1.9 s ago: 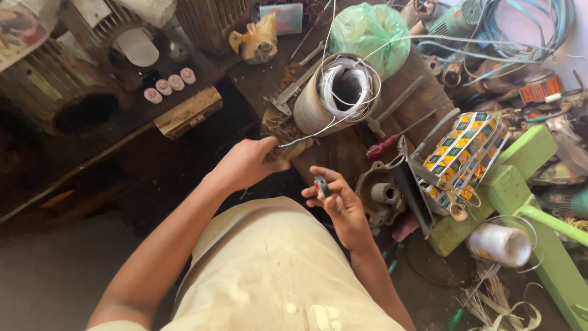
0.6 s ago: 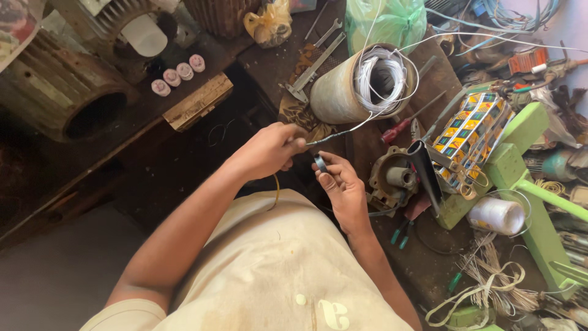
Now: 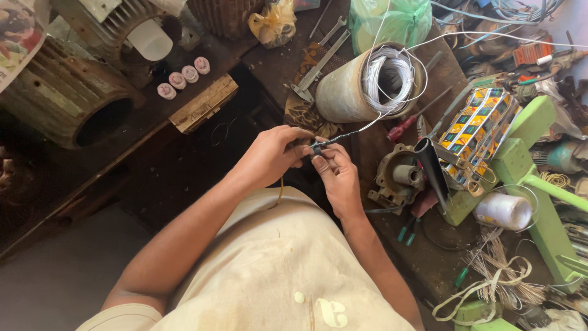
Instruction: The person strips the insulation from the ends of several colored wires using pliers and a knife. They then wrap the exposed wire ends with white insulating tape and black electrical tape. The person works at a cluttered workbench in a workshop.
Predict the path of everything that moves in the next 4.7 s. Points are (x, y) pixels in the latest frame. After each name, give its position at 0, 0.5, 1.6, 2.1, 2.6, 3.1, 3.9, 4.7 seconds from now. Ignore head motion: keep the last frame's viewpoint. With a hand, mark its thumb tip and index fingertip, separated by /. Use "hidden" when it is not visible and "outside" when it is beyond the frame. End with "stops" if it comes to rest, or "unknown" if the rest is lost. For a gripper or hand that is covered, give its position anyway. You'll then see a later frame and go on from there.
black electrical tape roll with red core: (317, 151) (325, 151) (319, 128) (335, 131) (333, 128) (328, 154) (330, 149) (333, 154)
black cable with red, yellow and green wires: (303, 150) (304, 150) (311, 143) (311, 149) (309, 143) (313, 147) stops
left hand: (310, 151)/(311, 137) (311, 156)/(314, 147) (325, 139)/(312, 143) (327, 160)/(322, 147) (326, 137)/(314, 140) (321, 143)/(314, 133) (323, 142)/(318, 136) (323, 146)/(316, 140)
right hand: (315, 158)/(312, 157) (327, 173)/(323, 150) (329, 156)/(339, 149) (340, 147)/(345, 136) (326, 151)/(333, 141) (324, 161)/(336, 157) (335, 155)/(345, 150) (344, 148)/(353, 146)

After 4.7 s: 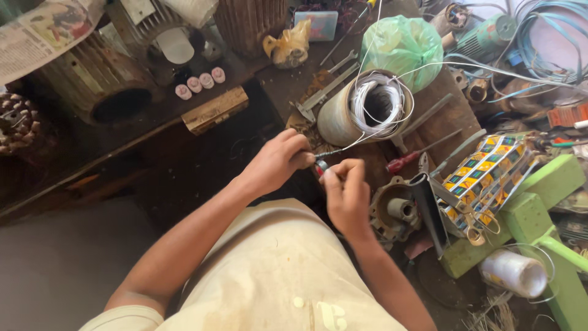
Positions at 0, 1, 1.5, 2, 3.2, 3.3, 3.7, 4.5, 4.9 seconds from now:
black electrical tape roll with red core: (321, 169) (327, 143) (330, 166) (332, 144) (341, 136) (341, 141) (352, 157) (349, 156) (356, 154)
left hand: (312, 160)/(307, 154) (319, 169)/(318, 154) (322, 159)/(312, 150) (332, 152)/(318, 155) (334, 153)/(327, 148) (338, 148)/(327, 150) (336, 159)/(335, 146) (346, 148)/(332, 145) (344, 136)/(334, 142)
right hand: (332, 166)/(341, 165) (350, 160)/(351, 153) (338, 164)/(345, 162) (338, 165)/(345, 161) (364, 147)/(365, 142) (358, 156)/(363, 149) (366, 147)/(368, 142) (344, 158)/(343, 148) (341, 207)/(324, 212)

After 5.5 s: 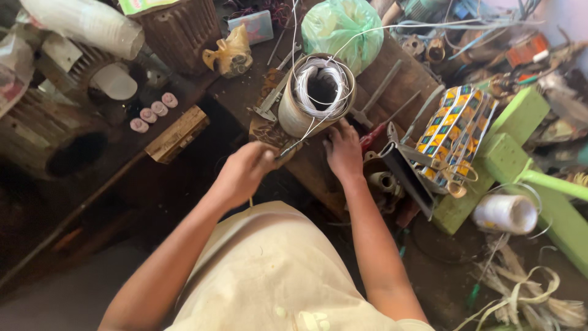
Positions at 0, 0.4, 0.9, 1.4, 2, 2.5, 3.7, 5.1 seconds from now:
black cable with red, yellow and green wires: (262, 165) (282, 171) (302, 224) (298, 243) (290, 228) (271, 237) (305, 234) (310, 231)
white insulated motor lead wire: (295, 32) (295, 32) (295, 32) (295, 32) (295, 32) (295, 32) (295, 32) (303, 199)
left hand: (274, 156)/(275, 149) (281, 179)/(293, 160) (311, 133)/(328, 132) (302, 134)/(333, 130) (314, 207)/(315, 199) (297, 173)/(303, 168) (288, 88)/(294, 83) (305, 131)/(325, 136)
right hand: (322, 135)/(329, 118) (303, 167)/(274, 156) (330, 207)/(311, 190) (312, 242)/(315, 222) (294, 240)/(295, 229) (266, 245)/(271, 238) (311, 231)/(317, 221) (310, 208)/(317, 200)

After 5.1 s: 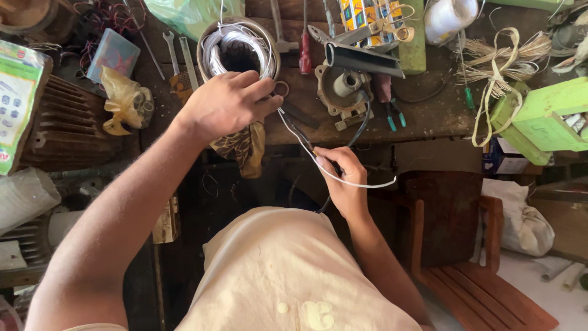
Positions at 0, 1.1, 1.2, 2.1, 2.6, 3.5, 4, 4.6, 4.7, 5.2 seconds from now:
black cable with red, yellow and green wires: (336, 175) (373, 118) (378, 110) hidden hidden hidden hidden hidden hidden hidden
white insulated motor lead wire: (317, 164) (323, 149) (322, 149) (300, 109) (300, 89) (309, 87) (307, 112) (301, 110) (298, 112) (313, 126)
flat dark knife blade: (300, 115) (300, 115) (300, 115) (308, 104) (313, 97) (312, 91) (306, 94) (297, 98) (295, 100) (302, 124)
left hand: (260, 108)/(280, 97) (306, 164)/(309, 149) (308, 152)/(309, 141) (298, 117)/(286, 109) (293, 105)/(286, 97) (306, 108)/(292, 120) (302, 123)/(287, 134) (292, 126)/(280, 134) (292, 130)/(279, 135) (302, 140)/(289, 131)
right hand: (320, 160)/(319, 149) (316, 157)/(318, 150) (318, 153)/(320, 140) (292, 110)/(288, 97) (317, 111)/(307, 97) (317, 97)/(302, 82) (403, 26)/(394, 7) (312, 120)/(285, 87) (301, 124)/(278, 91) (312, 130)/(284, 119)

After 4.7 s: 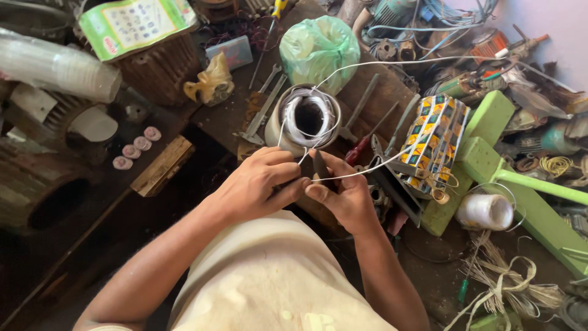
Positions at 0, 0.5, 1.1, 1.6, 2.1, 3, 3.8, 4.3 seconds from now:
white insulated motor lead wire: (317, 180) (319, 198) (317, 185) (314, 180) (325, 200) (330, 193) (318, 193) (319, 193)
flat dark knife blade: (322, 171) (314, 192) (317, 194) (319, 196) (328, 203) (326, 183) (323, 203) (314, 206)
left hand: (303, 189)/(291, 185) (304, 201)/(300, 188) (302, 189)/(283, 187) (305, 186)/(288, 184) (314, 202)/(298, 198) (308, 195)/(289, 192) (304, 190)/(283, 187) (303, 189)/(280, 186)
right hand: (313, 192)/(316, 156) (317, 202)/(305, 178) (489, 205)/(474, 184) (325, 200)/(311, 176) (336, 215)/(329, 198) (315, 193)/(316, 165) (321, 220)/(319, 184) (312, 215)/(307, 187)

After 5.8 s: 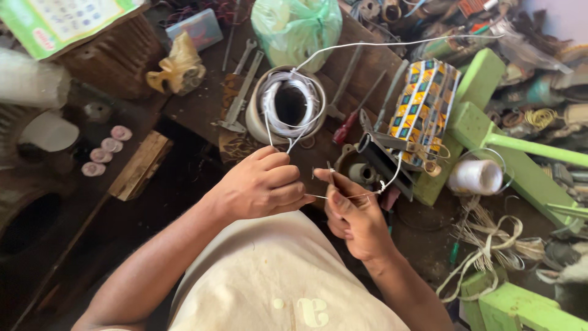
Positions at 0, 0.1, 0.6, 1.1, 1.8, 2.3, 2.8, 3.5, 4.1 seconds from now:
white insulated motor lead wire: (317, 196) (322, 196) (319, 176) (320, 189) (318, 185) (325, 191) (313, 183) (324, 185) (318, 189)
flat dark knife blade: (333, 182) (345, 183) (333, 189) (321, 195) (328, 199) (389, 201) (320, 169) (348, 177) (408, 216)
left hand: (310, 200)/(293, 193) (313, 199)/(296, 193) (306, 179)/(282, 175) (308, 194)/(288, 187) (307, 190)/(288, 184) (303, 196)/(284, 188) (300, 188)/(290, 184) (309, 192)/(289, 186) (291, 190)/(275, 184)
right hand: (333, 194)/(318, 174) (349, 198)/(334, 175) (339, 201)/(336, 186) (322, 209)/(318, 190) (333, 211)/(316, 182) (394, 218)/(382, 190) (316, 183)/(311, 155) (347, 195)/(337, 175) (380, 219)/(387, 202)

